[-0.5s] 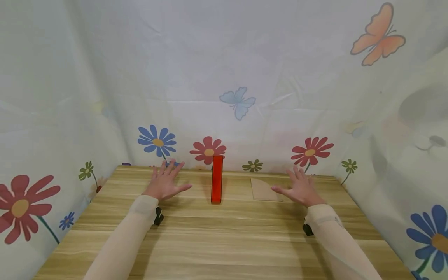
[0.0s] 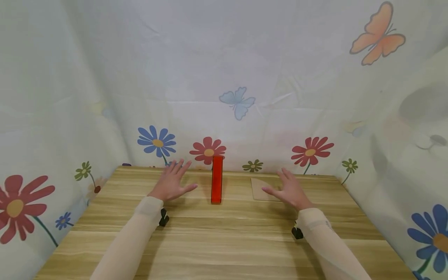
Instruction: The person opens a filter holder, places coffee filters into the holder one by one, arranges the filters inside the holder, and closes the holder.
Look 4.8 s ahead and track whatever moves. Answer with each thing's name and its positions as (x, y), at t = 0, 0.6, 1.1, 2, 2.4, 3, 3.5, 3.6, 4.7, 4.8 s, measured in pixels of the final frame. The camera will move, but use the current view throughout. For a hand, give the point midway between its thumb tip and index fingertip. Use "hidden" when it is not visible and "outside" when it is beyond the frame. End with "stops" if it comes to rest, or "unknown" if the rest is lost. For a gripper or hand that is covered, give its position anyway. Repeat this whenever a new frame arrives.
left hand: (197, 172) (206, 169) (211, 166) (220, 161) (223, 161) (227, 164) (227, 164) (227, 165) (226, 171) (226, 173)
right hand: (273, 178) (253, 179) (236, 182) (222, 182) (220, 183) (217, 184) (218, 184) (217, 184) (226, 186) (227, 187)

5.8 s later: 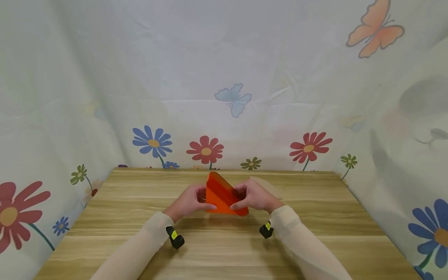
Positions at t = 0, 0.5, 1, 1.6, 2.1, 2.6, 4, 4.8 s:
orange filter holder with translucent lid: (223, 197) (221, 199) (216, 198) (210, 203) (205, 204) stops
left hand: (222, 197) (220, 198) (216, 197) (211, 202) (206, 204) stops
right hand: (232, 201) (229, 202) (227, 200) (221, 204) (216, 205) (214, 205) (190, 191) (202, 186)

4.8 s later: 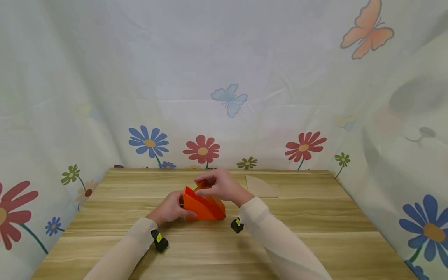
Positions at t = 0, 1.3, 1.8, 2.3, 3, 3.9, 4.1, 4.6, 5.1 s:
right hand: (199, 186) (246, 187) (252, 189) (253, 189) (258, 183) (260, 180) stops

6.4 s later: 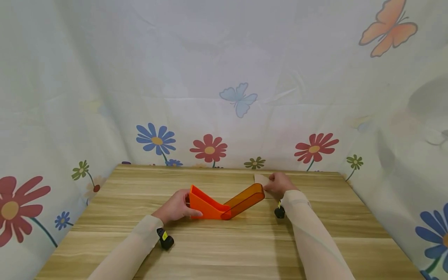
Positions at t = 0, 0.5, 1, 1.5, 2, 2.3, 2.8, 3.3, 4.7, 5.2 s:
brown paper coffee filter: (262, 180) (262, 180) (262, 180) (262, 180) (262, 180) (263, 181) (267, 182) (269, 180) (255, 168) (241, 165)
right hand: (268, 182) (268, 182) (267, 182) (268, 182) (268, 184) (270, 185) (272, 181) (273, 179) (259, 165) (248, 163)

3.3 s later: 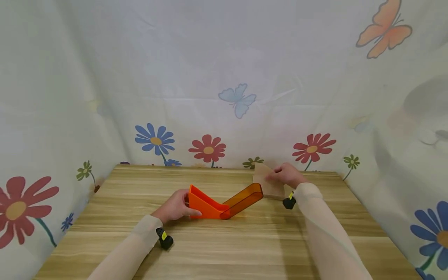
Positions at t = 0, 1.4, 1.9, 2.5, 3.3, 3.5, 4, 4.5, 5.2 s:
brown paper coffee filter: (267, 180) (253, 168) (240, 164) (227, 172) (217, 186) (216, 188) (213, 195) (211, 197) (207, 198)
right hand: (271, 178) (257, 165) (247, 163) (232, 169) (222, 184) (222, 185) (218, 191) (214, 195) (213, 200)

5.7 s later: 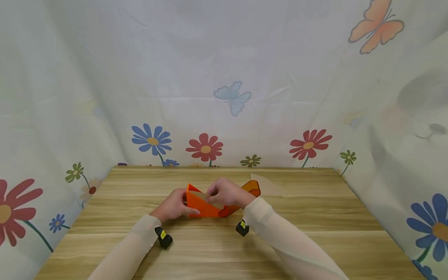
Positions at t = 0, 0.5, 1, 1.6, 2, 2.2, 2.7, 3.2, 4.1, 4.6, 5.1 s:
right hand: (210, 201) (210, 202) (210, 205) (209, 199) (208, 198) (209, 199) (210, 200) (211, 196) (244, 164) (256, 168) (262, 176)

